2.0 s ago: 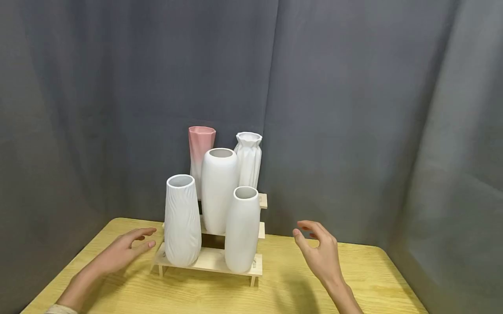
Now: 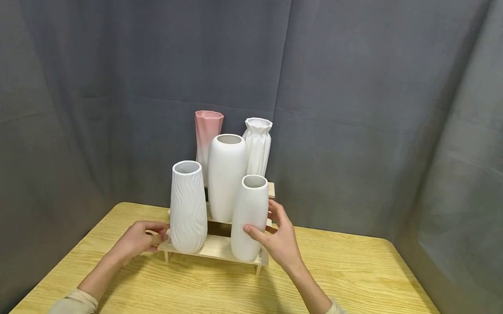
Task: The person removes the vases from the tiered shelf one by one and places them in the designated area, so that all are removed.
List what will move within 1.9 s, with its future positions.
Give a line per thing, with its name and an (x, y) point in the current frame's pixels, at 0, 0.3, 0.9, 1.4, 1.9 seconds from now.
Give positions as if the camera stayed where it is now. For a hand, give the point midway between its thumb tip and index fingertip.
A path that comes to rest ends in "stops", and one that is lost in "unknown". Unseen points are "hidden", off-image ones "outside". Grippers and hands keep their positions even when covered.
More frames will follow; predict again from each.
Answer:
right hand: (255, 209) (252, 213) (249, 219) stops

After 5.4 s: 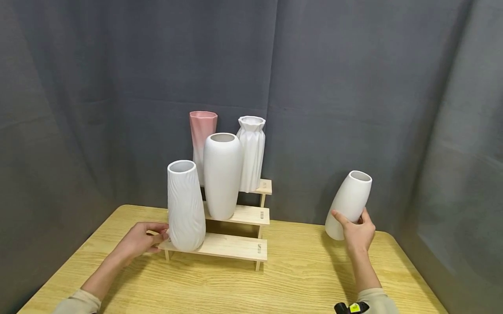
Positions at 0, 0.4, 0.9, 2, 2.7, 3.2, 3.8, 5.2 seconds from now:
slim smooth white vase: (349, 205) (364, 208) (369, 212) (374, 216) stops
right hand: (341, 202) (354, 206) (358, 209) (370, 215) (374, 198) (351, 190) (292, 197) (197, 225)

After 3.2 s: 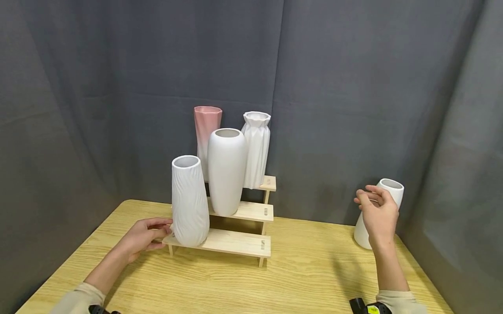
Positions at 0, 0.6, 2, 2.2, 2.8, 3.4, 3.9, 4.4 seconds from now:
right hand: (356, 187) (297, 194) (201, 221) (198, 219) (195, 217) (195, 219) (194, 219) (198, 215)

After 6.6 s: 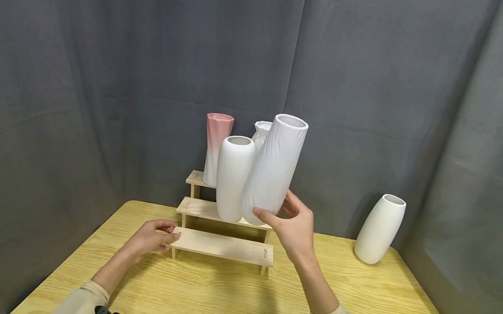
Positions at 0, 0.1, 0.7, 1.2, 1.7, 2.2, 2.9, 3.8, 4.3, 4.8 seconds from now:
white vase with wavy texture: (275, 170) (278, 171) (292, 175) (302, 177) (311, 187) (323, 199) (339, 214) (343, 217) stops
left hand: (185, 227) (185, 227) (185, 226) (184, 226) (185, 226) (185, 226) (185, 226) (183, 217) stops
right hand: (265, 194) (268, 195) (284, 194) (292, 195) (302, 202) (315, 212) (330, 225) (342, 220) (338, 198) (295, 194)

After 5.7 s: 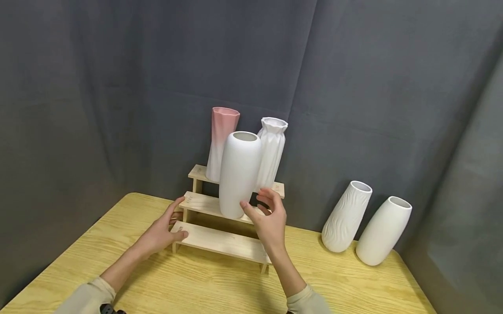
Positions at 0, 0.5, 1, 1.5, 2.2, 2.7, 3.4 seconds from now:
right hand: (253, 193) (242, 186) (242, 187) (239, 190) stops

